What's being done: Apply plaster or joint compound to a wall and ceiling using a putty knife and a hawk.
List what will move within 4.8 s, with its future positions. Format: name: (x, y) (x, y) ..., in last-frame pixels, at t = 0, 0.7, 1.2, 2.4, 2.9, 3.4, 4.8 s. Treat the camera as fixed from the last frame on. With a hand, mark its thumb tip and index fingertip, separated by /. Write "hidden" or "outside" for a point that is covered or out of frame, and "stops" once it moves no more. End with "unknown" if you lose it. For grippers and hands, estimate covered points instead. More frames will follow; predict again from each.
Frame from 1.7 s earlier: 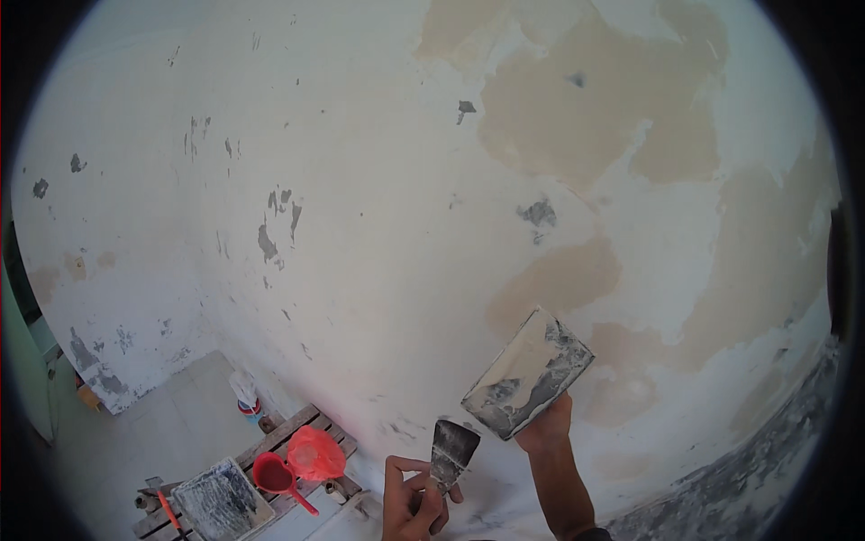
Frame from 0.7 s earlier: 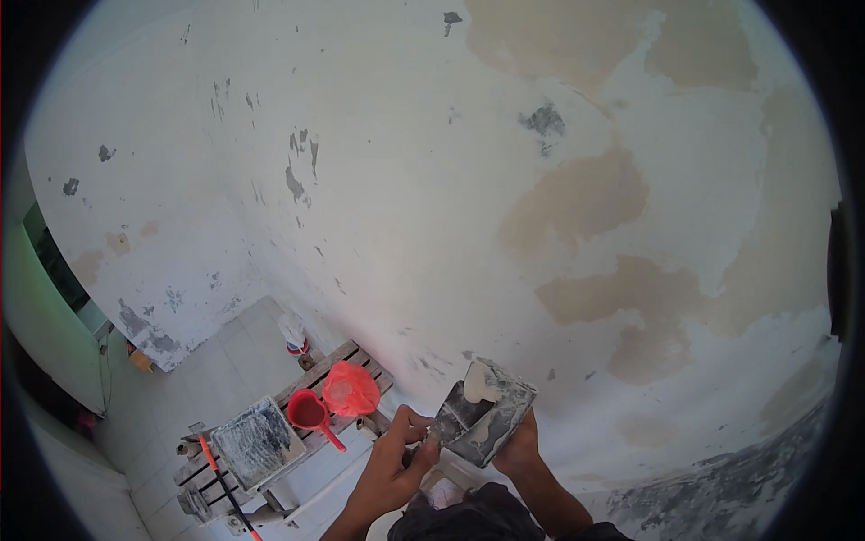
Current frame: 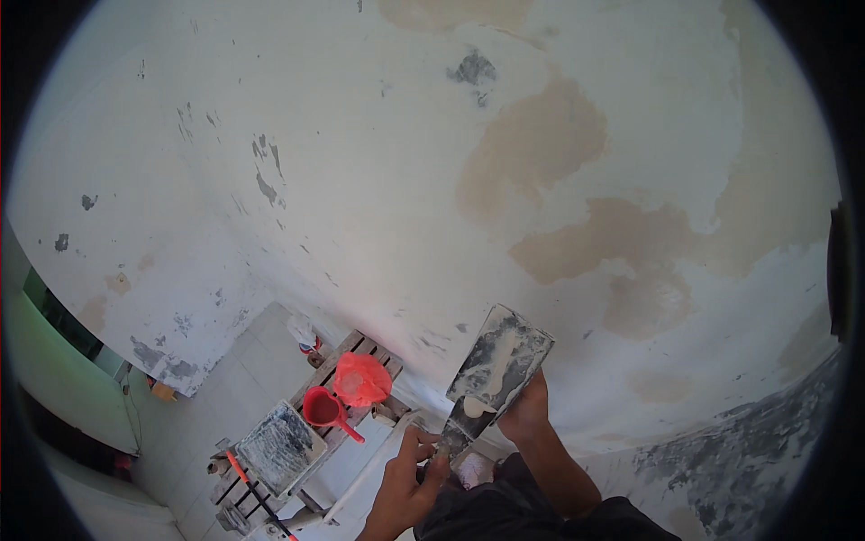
putty knife: (461, 426) (445, 420) (454, 407) (469, 406) (433, 398) (434, 407) (388, 392)
rectangular plastering trowel: (500, 364) (507, 378) (489, 397) (509, 405) (542, 389) (495, 409) (645, 255)
left hand: (448, 455)/(433, 444) (427, 445)/(421, 431) (438, 434)/(429, 423) (445, 422)/(462, 407) (417, 416)/(423, 402) (411, 416)/(412, 406) (392, 412)/(401, 418)
right hand: (512, 363)/(498, 344) (514, 374)/(493, 361) (497, 398)/(488, 373) (522, 401)/(493, 392) (557, 386)/(522, 375) (511, 402)/(480, 394) (664, 286)/(643, 231)

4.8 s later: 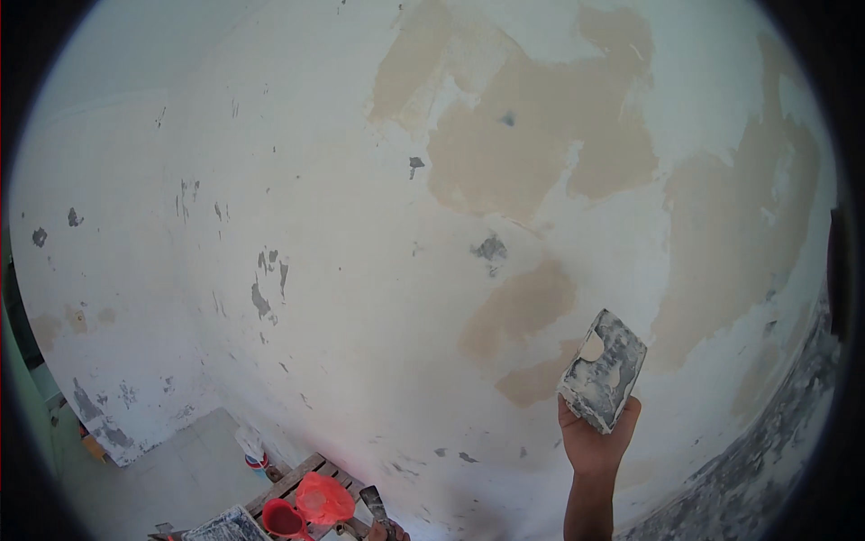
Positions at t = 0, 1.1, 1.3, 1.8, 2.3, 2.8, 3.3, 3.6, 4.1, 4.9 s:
rectangular plastering trowel: (603, 369) (655, 207) (649, 184) outside (486, 35) (506, 28) (516, 8) (500, 26) (525, 21) outside
left hand: (379, 522)/(388, 528) (414, 509)/(411, 516) (417, 509)/(412, 513) (422, 515)/(421, 514) (405, 515)/(403, 513) (398, 514)/(396, 516) (392, 513)/(391, 516) (404, 517)/(402, 519) (397, 519)/(395, 521) (397, 522)/(394, 522)
right hand: (618, 386)/(601, 354) (668, 227)/(660, 198) (661, 202)/(655, 175) outside (496, 17)/(503, 9) (516, 26)/(508, 13) (529, 4)/outside (519, 36)/(507, 21) (529, 16)/(521, 5) outside

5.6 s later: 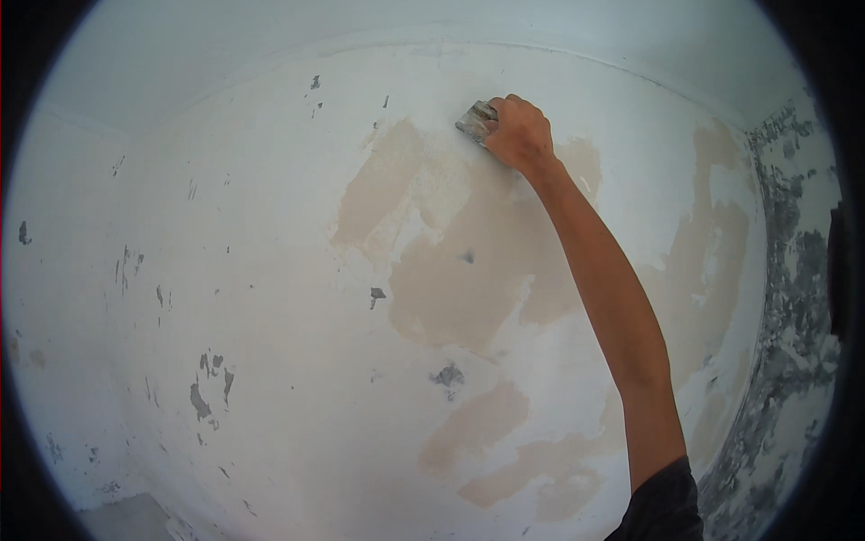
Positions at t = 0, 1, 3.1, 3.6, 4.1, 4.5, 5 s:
rectangular plastering trowel: (482, 128) (461, 109) (429, 84) (412, 106) (353, 456) outside outside
right hand: (495, 125)/(493, 109) (468, 99)/(474, 92) (442, 82)/(439, 69) (426, 100)/(419, 88) (380, 459)/(370, 422) outside outside

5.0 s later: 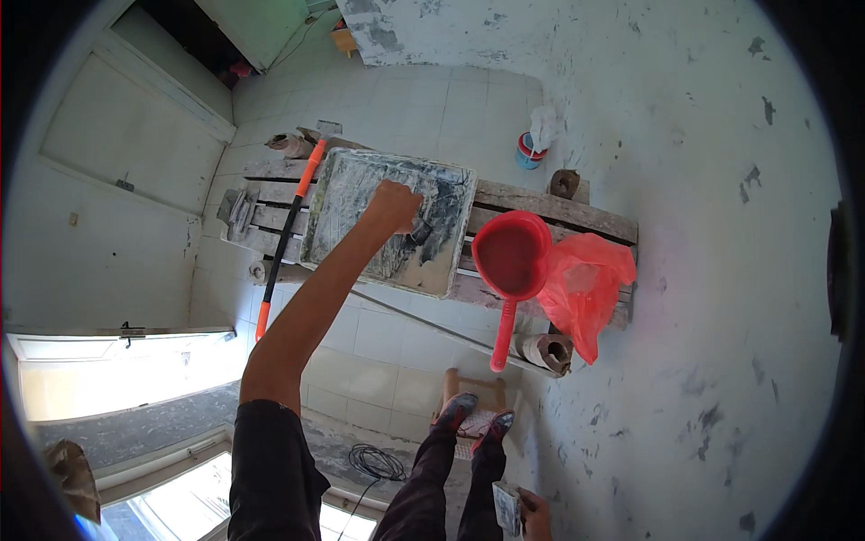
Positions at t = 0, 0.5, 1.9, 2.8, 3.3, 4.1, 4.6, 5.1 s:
putty knife: (416, 227) (408, 246) (389, 271) (392, 260) (419, 392) (452, 451) hidden hidden
rectangular plastering trowel: (508, 510) (506, 506) (514, 505) (509, 470) (457, 398) hidden hidden hidden
left hand: (407, 223)/(408, 208) (390, 240)/(390, 229) (374, 269)/(371, 258) (362, 271)/(356, 271) (360, 403)/(349, 385) (432, 497)/(423, 471) unknown
right hand: (519, 497)/(514, 489) (521, 495)/(518, 485) (525, 496)/(519, 489) (525, 453)/(512, 440) (489, 401)/(457, 373) unknown

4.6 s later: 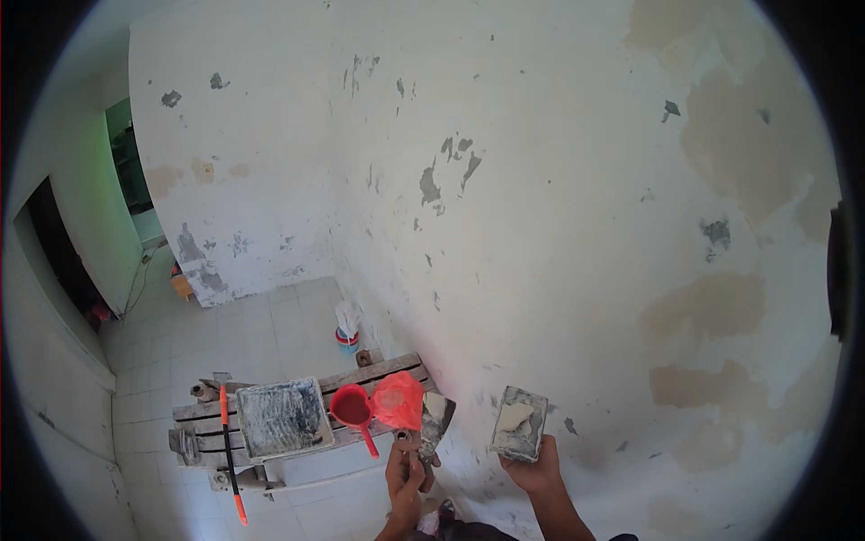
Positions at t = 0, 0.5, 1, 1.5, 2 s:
putty knife: (432, 423) (442, 465) (447, 446) (469, 460) (434, 442)
rectangular plastering trowel: (519, 423) (483, 465) (516, 464) (510, 465) (590, 465)
left hand: (416, 456)/(418, 447) (415, 470)/(424, 469) (437, 466)/(422, 455) (467, 469)/(453, 463) (443, 470)/(436, 463)
right hand: (533, 427)/(517, 410) (498, 473)/(475, 458) (533, 467)/(510, 452) (518, 471)/(498, 457) (598, 482)/(586, 465)

